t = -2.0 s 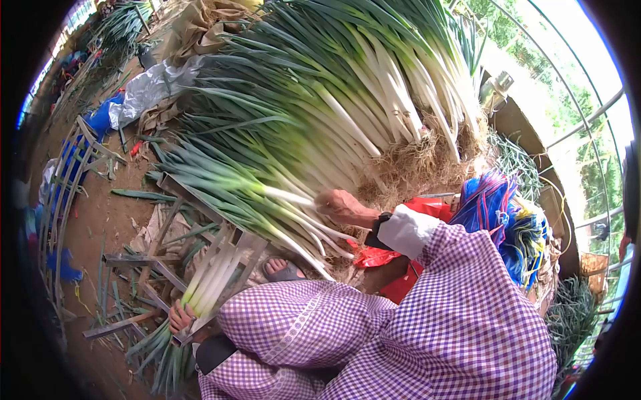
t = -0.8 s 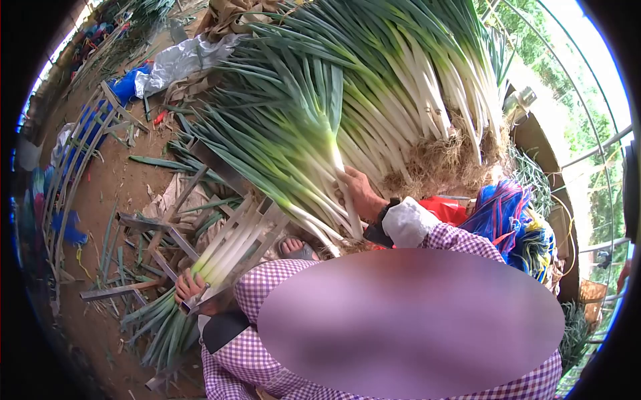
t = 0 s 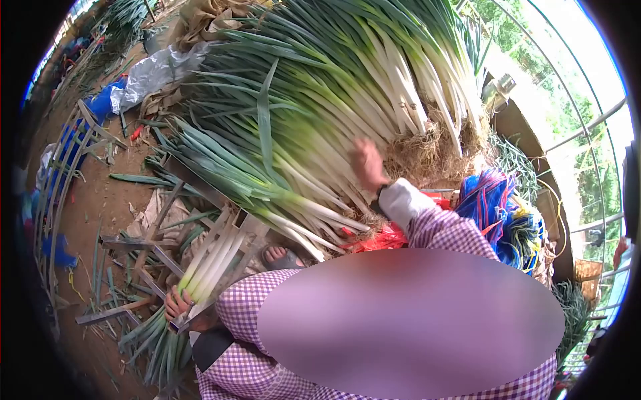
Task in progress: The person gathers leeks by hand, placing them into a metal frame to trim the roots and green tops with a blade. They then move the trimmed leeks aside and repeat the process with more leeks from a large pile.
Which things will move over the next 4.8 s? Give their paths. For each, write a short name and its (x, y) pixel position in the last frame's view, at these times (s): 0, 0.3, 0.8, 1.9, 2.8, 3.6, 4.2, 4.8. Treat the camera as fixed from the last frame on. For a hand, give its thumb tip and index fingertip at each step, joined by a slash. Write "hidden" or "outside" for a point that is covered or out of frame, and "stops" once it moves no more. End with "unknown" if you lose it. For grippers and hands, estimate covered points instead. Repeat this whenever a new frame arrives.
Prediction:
pair of long leeks: hidden (346, 113) (328, 109) (300, 115) (297, 119) (324, 153) (219, 211) (64, 291)
left hand: (182, 291)/(172, 286) (182, 291)/(171, 286) (182, 291)/(172, 286) (182, 291)/(171, 286) (182, 291)/(171, 285) (184, 292)/(172, 288) (193, 299)/(173, 290) (183, 296)/(171, 292)
right hand: (351, 154)/(352, 143) (367, 139)/(370, 130) (353, 151)/(364, 141) (313, 162)/(318, 157) (307, 155)/(309, 150) (361, 230)/(355, 203) (375, 350)/(363, 256) (107, 308)/(67, 283)

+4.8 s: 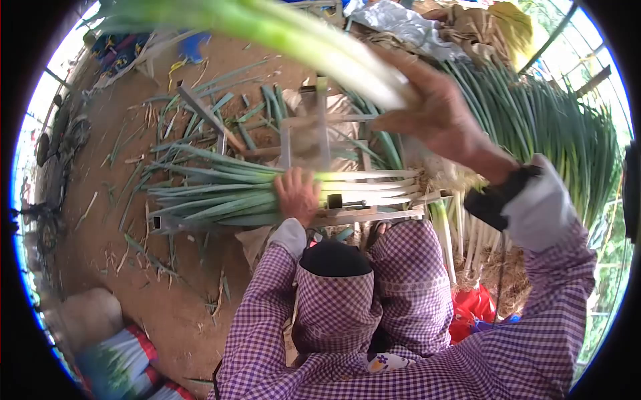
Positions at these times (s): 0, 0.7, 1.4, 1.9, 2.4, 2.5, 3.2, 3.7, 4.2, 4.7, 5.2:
pair of long leeks: (301, 42) (309, 156) (317, 158) (308, 148) (306, 156) (308, 158) (303, 160) (316, 165) (322, 167) stops
left hand: (319, 184)/(311, 170) (320, 182)/(312, 167) (298, 167)/(295, 154) (296, 168)/(294, 157) (300, 169)/(297, 157) (300, 168)/(297, 156) (306, 165)/(300, 154) (314, 164)/(306, 151) (316, 162)/(308, 150) (319, 168)/(308, 155) (320, 169)/(314, 154)
right hand: (375, 122)/(367, 50) (357, 162)/(347, 144) (355, 162)/(347, 146) (351, 143)/(341, 137) (357, 158)/(352, 148) (354, 161)/(350, 150) (354, 162)/(352, 152) (353, 160)/(352, 151) (378, 161)/(381, 157) (378, 163)/(381, 160) (377, 165)/(384, 162)

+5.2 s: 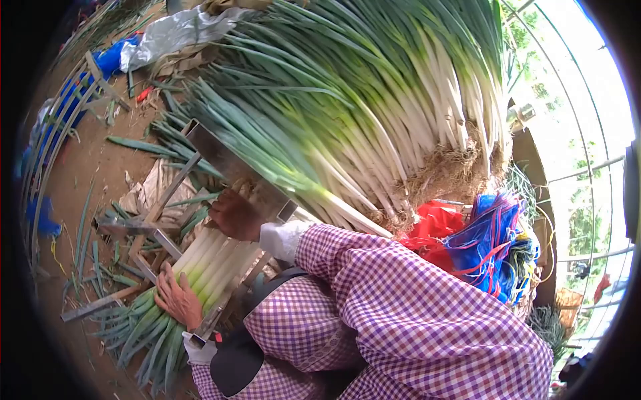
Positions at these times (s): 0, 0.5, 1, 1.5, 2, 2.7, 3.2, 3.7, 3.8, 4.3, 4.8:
leek with long curved white stalk: hidden hidden hidden hidden (381, 107) (340, 152) (340, 152) (340, 152) (340, 163) (334, 223) hidden
leek with straight white stalk: hidden hidden hidden hidden (378, 98) (344, 114) (342, 111) (348, 124) stops
right hand: (214, 226)/(217, 216) (264, 263)/(251, 249) (422, 144)/(426, 135) (421, 142)/(421, 133) (387, 166)/(391, 161) (351, 188)/(353, 184) (352, 151)/(346, 157) (344, 183)/(349, 164) (336, 187)/(342, 169) (335, 211)/(328, 196) (256, 360)/(211, 273)

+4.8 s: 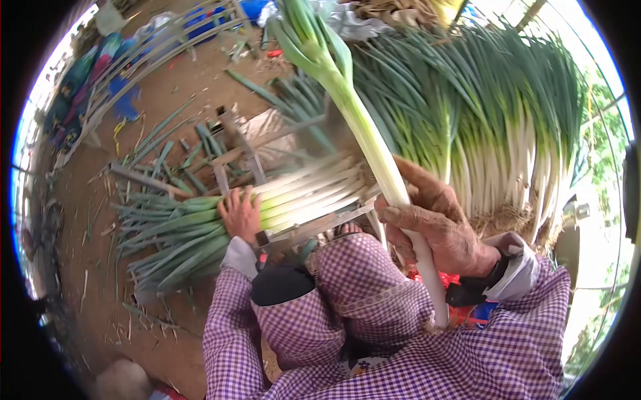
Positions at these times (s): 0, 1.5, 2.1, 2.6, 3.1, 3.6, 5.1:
leek with long curved white stalk: (348, 100) (141, 146) (228, 178) (253, 170) (249, 177) (251, 182) (269, 185)
left hand: (259, 198)/(248, 188) (256, 198)/(245, 187) (258, 197)/(247, 186) (260, 197)/(250, 185) (255, 198)/(244, 186) (241, 195)/(231, 186) (246, 196)/(236, 185)
right hand: (390, 212)/(377, 156) (209, 139)/(185, 123) (268, 171)/(256, 166) (283, 163)/(278, 161) (281, 173)/(282, 169) (280, 174)/(283, 170) (437, 184)/(437, 180)

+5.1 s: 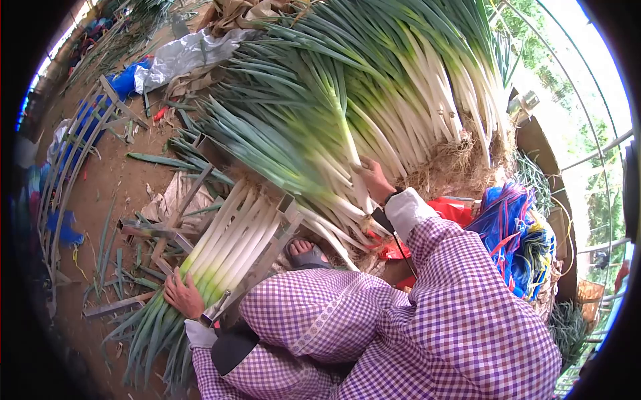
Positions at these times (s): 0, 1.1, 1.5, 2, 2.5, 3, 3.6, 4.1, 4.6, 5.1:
leek with straight white stalk: (344, 128) (335, 189) (335, 189) (335, 189) (335, 189) hidden hidden hidden hidden hidden
slender leek with dark leaves: hidden (362, 116) (362, 116) (362, 116) (358, 99) (328, 152) stops
long leek with pale green neck: hidden hidden hidden hidden hidden hidden (357, 148) (345, 140) (348, 147) (352, 147)
right hand: (351, 165)/(352, 159) (378, 165)/(386, 150) (389, 163)/(390, 150) (392, 156)/(391, 150) (388, 147)/(391, 149) (388, 178)/(390, 174) (388, 185)/(393, 172) (368, 199)/(376, 187) (367, 191)/(367, 192) (369, 189)/(372, 182)

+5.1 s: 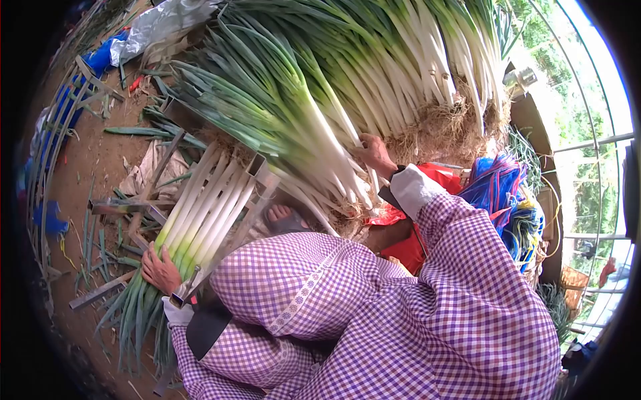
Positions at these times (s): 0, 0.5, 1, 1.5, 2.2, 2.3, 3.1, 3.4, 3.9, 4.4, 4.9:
slender leek with dark leaves: (311, 106) (311, 106) (311, 106) (311, 106) (311, 106) (311, 106) (311, 106) (311, 106) (311, 106) (311, 106) (292, 109)
long leek with pale green neck: (335, 105) (332, 106) (303, 84) (91, 141) (149, 249) (149, 243) (145, 248) (149, 240) (159, 231) stops
left hand: (162, 248)/(150, 243) (162, 248)/(150, 243) (163, 250)/(149, 245) (163, 251)/(149, 247) (165, 249)/(151, 248) (165, 249)/(150, 248) (155, 256)/(141, 256) (154, 256)/(143, 253) (153, 250)/(142, 247) stops
right hand: (352, 150)/(355, 143) (331, 150)/(340, 143) (353, 163)/(345, 157) (189, 234)/(167, 186) (164, 208)/(155, 206) (163, 206)/(155, 205) (169, 206)/(167, 203) (171, 206)/(167, 201) (168, 211)/(155, 196) (318, 123)/(325, 114) (325, 151)/(333, 135)

